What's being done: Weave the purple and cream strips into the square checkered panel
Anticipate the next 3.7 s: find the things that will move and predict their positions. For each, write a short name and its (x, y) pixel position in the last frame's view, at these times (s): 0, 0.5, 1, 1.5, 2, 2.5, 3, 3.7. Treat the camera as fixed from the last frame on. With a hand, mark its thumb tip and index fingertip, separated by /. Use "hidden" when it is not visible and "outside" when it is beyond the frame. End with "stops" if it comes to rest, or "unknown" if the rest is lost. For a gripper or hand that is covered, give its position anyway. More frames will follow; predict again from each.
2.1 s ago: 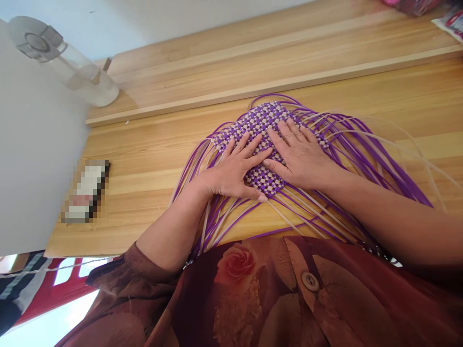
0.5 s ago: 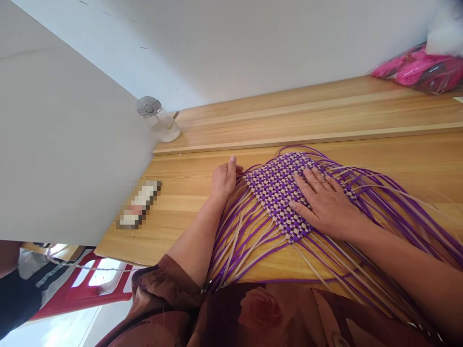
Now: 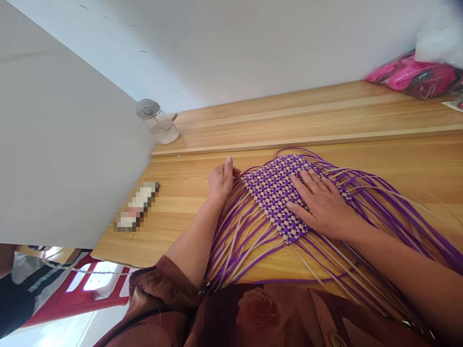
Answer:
purple and cream woven panel with loose strips: (287, 194) (288, 194) (289, 194) (301, 206) (317, 244) (324, 249) (329, 241) (345, 256)
left hand: (230, 156)/(239, 173) (236, 159)/(242, 175) (236, 159)/(241, 173) (252, 171)/(248, 182) (258, 189)/(257, 188) (301, 158)/(329, 192) (240, 270)/(261, 248) (301, 266)/(305, 209)
right hand: (290, 203)/(293, 177) (290, 202)/(292, 177) (292, 198)/(293, 177) (333, 168)/(322, 162) (343, 186)/(339, 175) (349, 196)/(355, 188) (343, 185)/(347, 186) (379, 178)/(363, 185)

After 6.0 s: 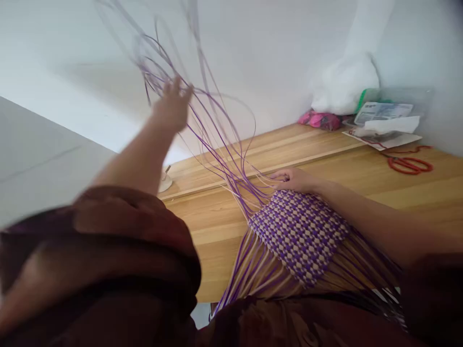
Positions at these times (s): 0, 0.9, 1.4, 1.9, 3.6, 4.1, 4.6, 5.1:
purple and cream woven panel with loose strips: (300, 232) (276, 218) (267, 224) (261, 221) (245, 228) (249, 226) (260, 229) (260, 231)
left hand: (196, 121)/(197, 109) (285, 245)/(281, 219) (267, 251)/(271, 226) (264, 245)/(266, 221) (245, 253)/(247, 226) (251, 249)/(252, 223) (273, 248)/(270, 223) (274, 280)/(263, 237)
right hand: (274, 187)/(270, 178) (290, 191)/(294, 194) (337, 196)/(325, 188) (335, 215)/(321, 188) unknown

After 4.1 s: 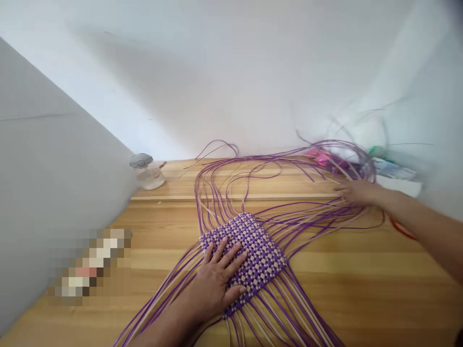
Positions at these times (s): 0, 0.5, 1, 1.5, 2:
purple and cream woven panel with loose strips: (243, 258) (254, 265) (254, 267) (264, 258) (262, 261)
left hand: (241, 289)/(247, 256) (267, 293)/(267, 259) (267, 345)/(258, 277) outside/(245, 290) outside

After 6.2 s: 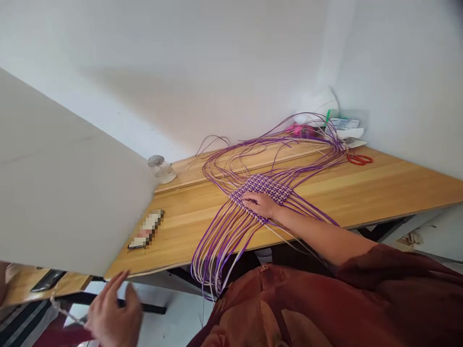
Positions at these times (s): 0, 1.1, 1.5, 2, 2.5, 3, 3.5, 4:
left hand: (144, 278)/(142, 255) (230, 222)/(231, 217) stops
right hand: (244, 202)/(240, 200) (288, 197)/(283, 198) (289, 198)/(282, 198) (288, 197)/(282, 197) (288, 196)/(283, 196) (289, 197)/(284, 197) (288, 195)/(284, 195) (386, 211)/(373, 216)

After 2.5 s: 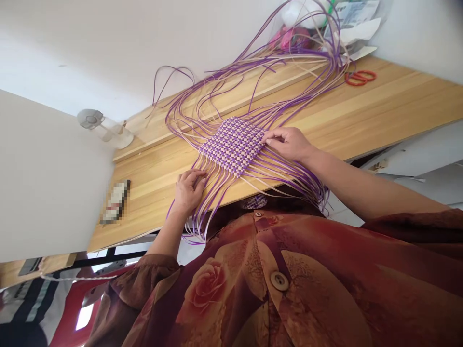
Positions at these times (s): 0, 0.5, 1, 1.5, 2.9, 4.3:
purple and cream woven panel with loose strips: (233, 146) (233, 145) (232, 146) (233, 144) (234, 146) (254, 168)
left hand: (205, 179)/(206, 174) (204, 179)/(206, 175) (206, 179)/(206, 176) (208, 181)/(206, 176) (206, 176)/(204, 176) (244, 200)/(239, 144)
right hand: (268, 141)/(262, 142) (269, 142)/(263, 143) (268, 139)/(264, 140) (380, 141)/(361, 149) (316, 181)/(303, 185) (292, 163)/(283, 173)

